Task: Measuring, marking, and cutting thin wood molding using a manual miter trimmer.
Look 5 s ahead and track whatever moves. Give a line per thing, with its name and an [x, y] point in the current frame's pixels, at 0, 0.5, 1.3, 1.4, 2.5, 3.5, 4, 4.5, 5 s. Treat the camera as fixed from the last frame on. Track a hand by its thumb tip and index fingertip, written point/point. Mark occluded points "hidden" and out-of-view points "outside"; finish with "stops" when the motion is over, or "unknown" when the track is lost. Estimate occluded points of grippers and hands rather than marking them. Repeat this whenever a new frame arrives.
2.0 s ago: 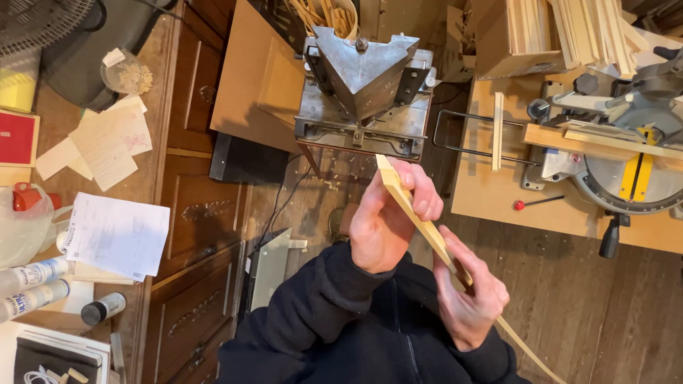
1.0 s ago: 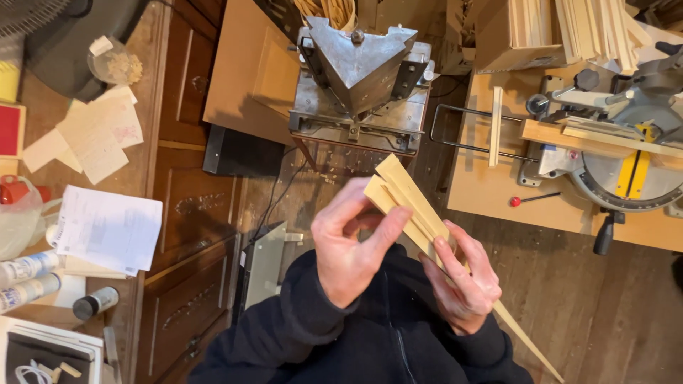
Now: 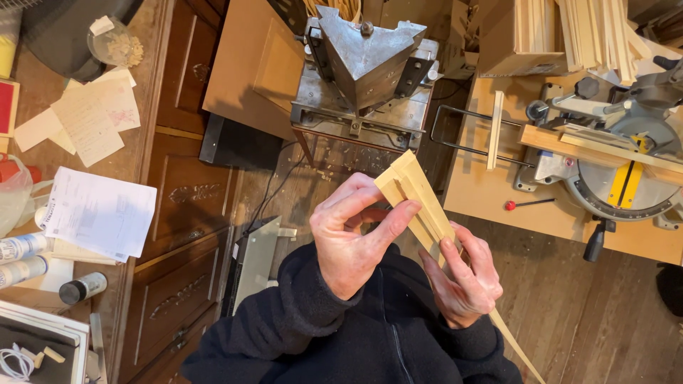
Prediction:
left hand: [413, 209]/[408, 192] [406, 200]/[398, 177] [407, 200]/[397, 177] [407, 200]/[397, 177] [408, 200]/[393, 166] [408, 205]/[395, 172] [407, 205]/[396, 173] [404, 204]/[399, 184] [405, 204]/[399, 185]

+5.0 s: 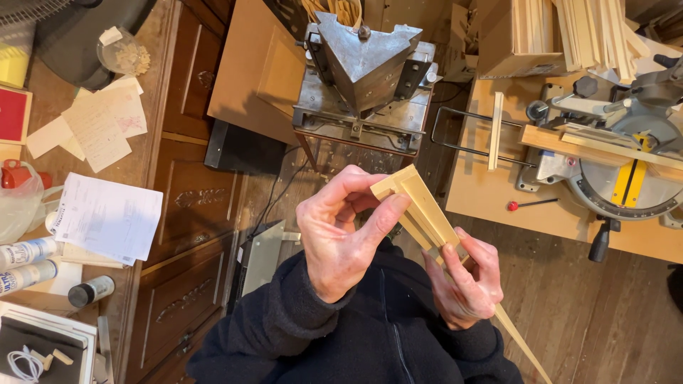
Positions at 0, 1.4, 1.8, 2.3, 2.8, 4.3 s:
left hand: [402, 203]/[396, 185] [382, 186]/[400, 165] [387, 194]/[409, 162] [383, 192]/[411, 164] [404, 199]/[402, 179] [413, 201]/[411, 176]

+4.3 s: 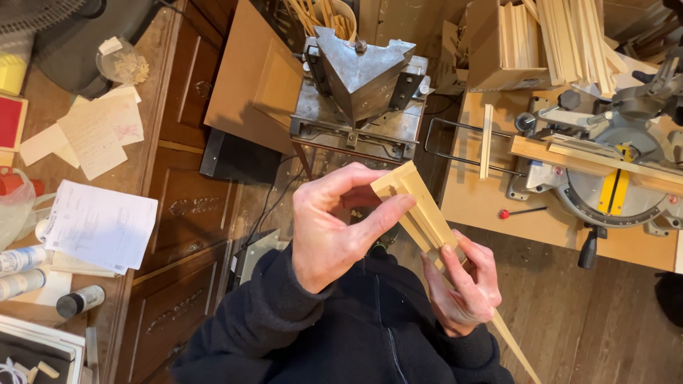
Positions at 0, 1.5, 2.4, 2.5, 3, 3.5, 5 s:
long thin wood molding strip: [450, 238] [492, 252] [491, 255] [491, 258] [483, 258] [481, 259] [481, 268]
short mitered wood molding piece: [415, 228] [420, 182] [417, 184] [414, 188] [404, 201] [401, 202] [400, 211]
left hand: [407, 204]/[404, 179] [422, 170]/[421, 139] [424, 171]/[426, 140] [426, 177]/[429, 143] [419, 192]/[421, 156] [416, 194]/[419, 160] [422, 212]/[424, 171]
right hand: [425, 254]/[444, 243] [466, 263]/[495, 252] [467, 267]/[490, 259] [462, 271]/[489, 261] [454, 279]/[475, 264] [455, 274]/[480, 266] [450, 284]/[476, 277]

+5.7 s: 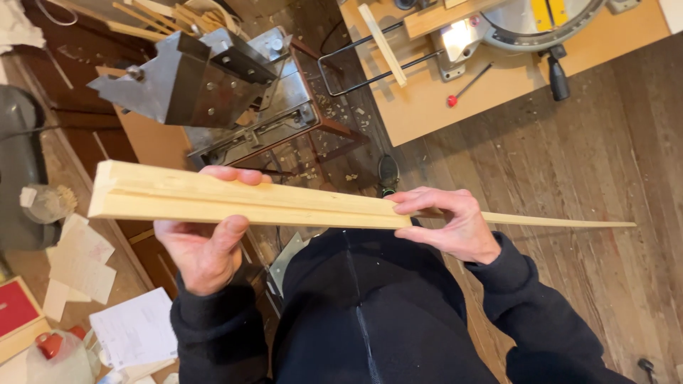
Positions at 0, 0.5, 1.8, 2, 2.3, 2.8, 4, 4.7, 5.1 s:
long thin wood molding strip: [378, 205] [370, 222] [366, 225] [362, 228] [346, 227] [347, 227] [397, 199] [410, 174] [406, 173]
short mitered wood molding piece: [256, 214] [302, 222] [302, 221] [301, 223] [287, 214] [291, 215] [241, 203] [264, 165] [257, 153]
black pen with red top: [470, 84] [470, 84] [470, 84] [470, 84] [470, 84] [470, 84] [470, 84] [456, 112] [467, 195]
left hand: [247, 216]/[230, 180] [274, 236]/[261, 197] [251, 260]/[231, 179] [198, 232]/[163, 185] [194, 214]/[177, 213] [192, 207]/[181, 211] [392, 221]/[392, 188] [383, 189]/[371, 160] [382, 183]/[369, 157]
right hand: [403, 234]/[399, 211] [408, 244]/[403, 222] [410, 245]/[406, 221] [403, 243]/[404, 219] [383, 236]/[388, 219] [383, 231]/[388, 217] [402, 221]/[409, 178] [463, 110]/[463, 106] [482, 191]/[478, 181]

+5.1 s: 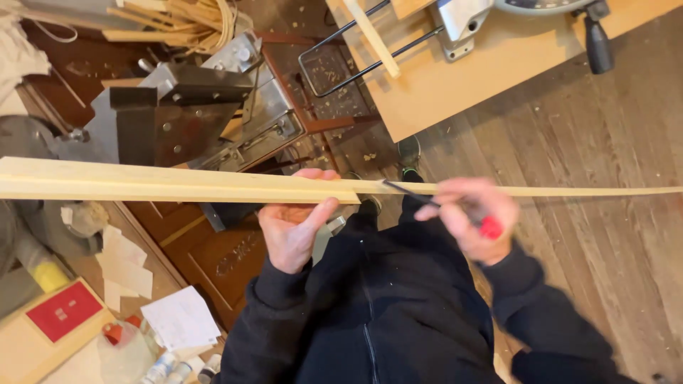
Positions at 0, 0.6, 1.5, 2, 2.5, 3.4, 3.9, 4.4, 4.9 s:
long thin wood molding strip: [363, 187] [371, 184] [368, 186] [370, 187] [370, 187] [348, 183] [341, 177] stops
short mitered wood molding piece: [181, 193] [176, 188] [176, 191] [179, 192] [178, 193] [331, 47] [351, 46] [332, 56] [318, 66]
black pen with red top: [440, 205] [412, 224] [411, 219] [412, 216] [457, 191] [436, 98] [403, 58] [404, 68] [442, 66]
left hand: [332, 202]/[319, 172] [333, 201]/[316, 168] [332, 203]/[317, 170] [332, 203]/[318, 172] [331, 204]/[317, 173] [303, 179]/[317, 164] [306, 178]/[314, 160] [311, 177]/[319, 158] [301, 174]/[315, 159]
right hand: [448, 207]/[446, 193] [419, 229]/[408, 214] [420, 218]/[404, 205] [423, 213]/[404, 205] [450, 209]/[436, 193] [406, 127]/[410, 120] [395, 90]/[397, 84] [392, 96]/[397, 90] [465, 90]/[459, 81]

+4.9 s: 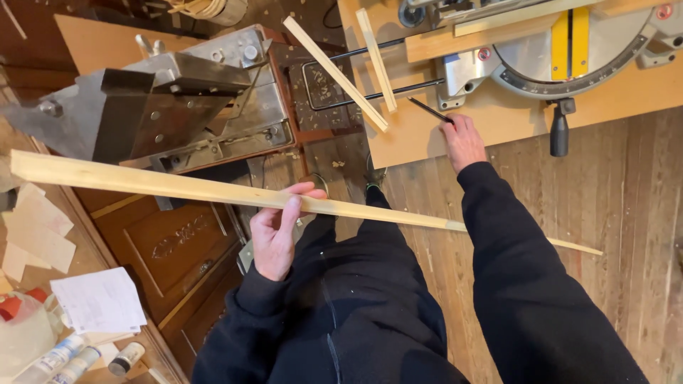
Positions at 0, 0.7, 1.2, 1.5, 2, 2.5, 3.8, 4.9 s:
long thin wood molding strip: [336, 208] [301, 215] [275, 188] [205, 151] [234, 97] [194, 129] [227, 134] [252, 80]
black pen with red top: [432, 111] [408, 96] stops
left hand: [295, 199]/[309, 185] [223, 210]/[233, 200] [105, 191]/[43, 188] [112, 169]/[107, 160] [131, 140]/[129, 127] [149, 145]/[140, 131] [161, 142]/[153, 132] [164, 143]/[156, 131]
right hand: [446, 137]/[443, 128] [429, 235]/[435, 226] [354, 194]/[352, 175] [324, 133]/[344, 126] [328, 82]/[355, 79] [327, 78]/[356, 72] [335, 150]/[337, 135] [272, 125]/[269, 117]

